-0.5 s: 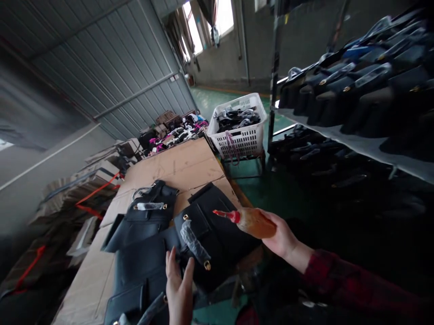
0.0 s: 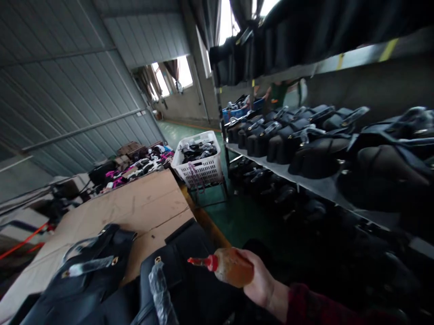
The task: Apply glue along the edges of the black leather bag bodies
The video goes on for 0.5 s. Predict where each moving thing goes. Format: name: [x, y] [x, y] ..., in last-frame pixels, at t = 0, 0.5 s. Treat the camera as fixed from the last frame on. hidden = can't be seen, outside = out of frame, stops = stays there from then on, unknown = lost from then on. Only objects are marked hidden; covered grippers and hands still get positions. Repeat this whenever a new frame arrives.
black leather bag body with wrapped handles: [182, 282] [195, 271]
glue squeeze bottle with red nozzle: [231, 267] [241, 264]

